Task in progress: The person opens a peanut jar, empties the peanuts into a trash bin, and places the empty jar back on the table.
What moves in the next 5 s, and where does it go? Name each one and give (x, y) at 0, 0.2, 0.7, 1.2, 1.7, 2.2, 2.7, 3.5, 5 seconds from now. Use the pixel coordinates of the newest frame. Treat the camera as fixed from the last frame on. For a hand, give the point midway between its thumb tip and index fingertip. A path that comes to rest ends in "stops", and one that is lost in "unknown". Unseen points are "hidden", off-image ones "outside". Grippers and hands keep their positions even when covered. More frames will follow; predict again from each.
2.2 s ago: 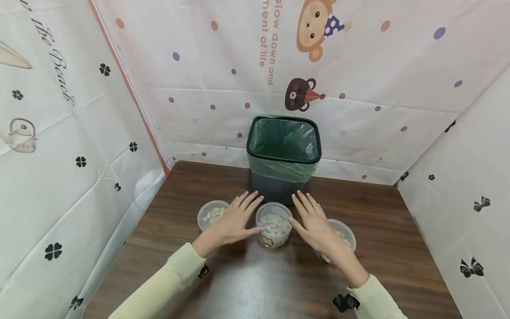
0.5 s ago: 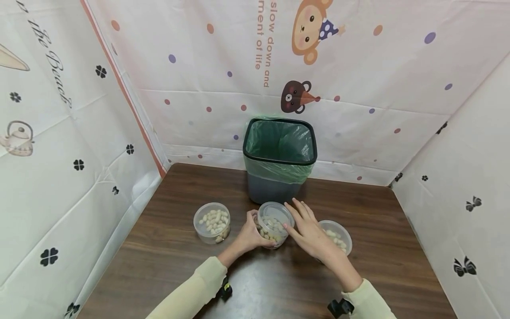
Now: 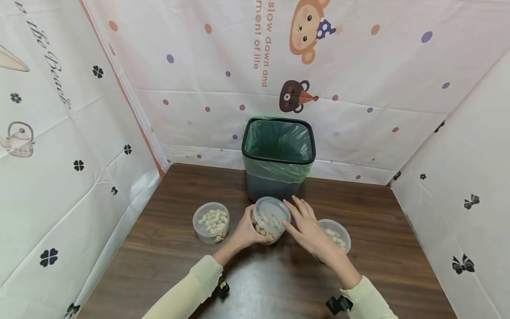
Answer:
clear plastic peanut jar: (268, 222) (266, 219) (261, 219) (258, 218) (258, 219) (255, 224) (254, 231) (259, 225) (256, 217)
round translucent plastic lid: (272, 214) (269, 212) (267, 213) (265, 215) (268, 216) (266, 223) (263, 231) (268, 225) (276, 221)
left hand: (267, 222) (265, 220) (262, 220) (262, 221) (260, 222) (258, 227) (258, 232) (258, 226) (253, 221)
right hand: (285, 213) (284, 211) (270, 210) (262, 212) (263, 216) (260, 226) (258, 236) (269, 215) (272, 219)

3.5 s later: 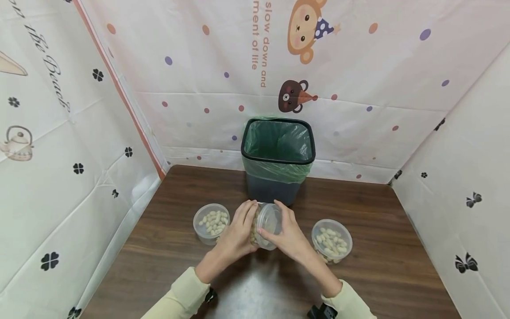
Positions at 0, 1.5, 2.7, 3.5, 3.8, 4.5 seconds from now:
clear plastic peanut jar: (259, 226) (256, 218) (253, 209) (251, 205) (251, 204) (244, 198)
left hand: (259, 227) (253, 222) (249, 214) (247, 210) (246, 209) (240, 203)
right hand: (269, 215) (272, 220) (277, 235) (291, 200) (314, 169) (317, 152)

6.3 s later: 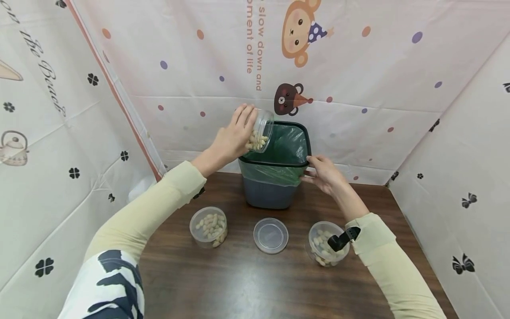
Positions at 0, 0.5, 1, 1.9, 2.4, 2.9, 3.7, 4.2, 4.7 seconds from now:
clear plastic peanut jar: (259, 131) (261, 130) (262, 130) (264, 128) (265, 127) (269, 128) (273, 131) (257, 126) (225, 150)
left hand: (253, 126) (256, 122) (256, 120) (257, 121) (257, 117) (268, 125) (273, 126) (249, 120) (219, 154)
right hand: (311, 156) (311, 156) (311, 156) (312, 156) (311, 157) (312, 157) (312, 157) (311, 157) (319, 164)

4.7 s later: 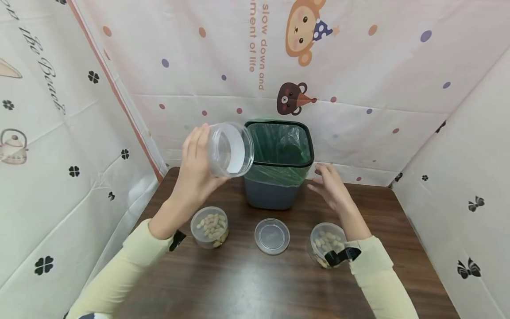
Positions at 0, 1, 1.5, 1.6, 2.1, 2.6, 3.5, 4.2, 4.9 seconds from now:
clear plastic peanut jar: (229, 150) (248, 240) (243, 243) (244, 240) (252, 222) (251, 218) (245, 209) stops
round translucent plastic lid: (272, 236) (272, 236) (272, 236) (275, 233) (285, 226) stops
left hand: (223, 153) (249, 242) (243, 246) (245, 244) (252, 228) (251, 224) (229, 233) (196, 231) (200, 228)
right hand: (322, 165) (297, 213) (298, 218) (297, 218) (296, 217) (291, 216) (272, 213) (232, 211) (218, 211)

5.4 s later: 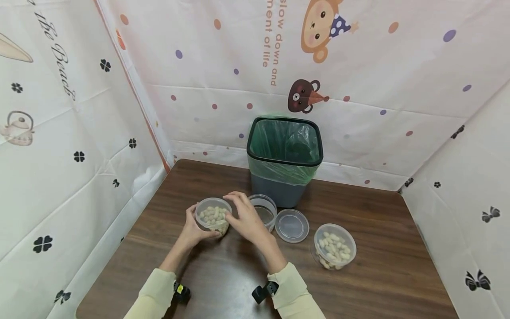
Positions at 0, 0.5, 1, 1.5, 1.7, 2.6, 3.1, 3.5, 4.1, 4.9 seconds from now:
clear plastic peanut jar: (214, 220) (213, 217) (212, 209) (223, 207) (227, 209) (232, 212) (231, 209) (231, 208) (230, 208) (216, 206)
round translucent plastic lid: (213, 214) (212, 211) (212, 203) (228, 202) (233, 206) (240, 211) (240, 210) (240, 208) (239, 208) (235, 210)
left hand: (207, 220) (209, 217) (209, 209) (225, 208) (231, 211) (234, 215) (235, 212) (234, 210) (233, 212) (215, 211)
right hand: (225, 206) (227, 205) (228, 202) (230, 198) (231, 200) (234, 214) (232, 208) (238, 199) (231, 208) (230, 209)

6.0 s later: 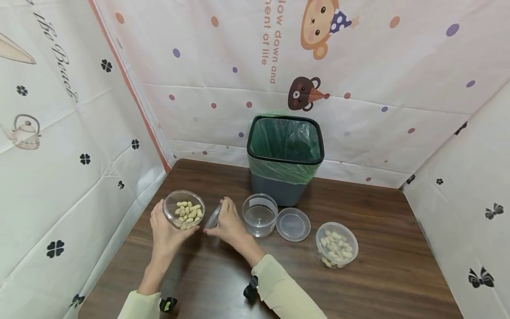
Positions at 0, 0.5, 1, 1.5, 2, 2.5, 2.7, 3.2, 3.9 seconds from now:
clear plastic peanut jar: (184, 211) (182, 212) (185, 208) (185, 207) (189, 204) (198, 200) (202, 197) (208, 194) (208, 189)
round translucent plastic lid: (214, 218) (216, 224) (221, 223) (222, 216) (226, 215) stops
left hand: (179, 216) (177, 217) (180, 212) (180, 213) (184, 209) (194, 205) (198, 203) (204, 199) (204, 193)
right hand: (212, 216) (219, 223) (226, 222) (216, 221) (221, 207) (253, 178) (273, 169) (323, 155) (326, 152)

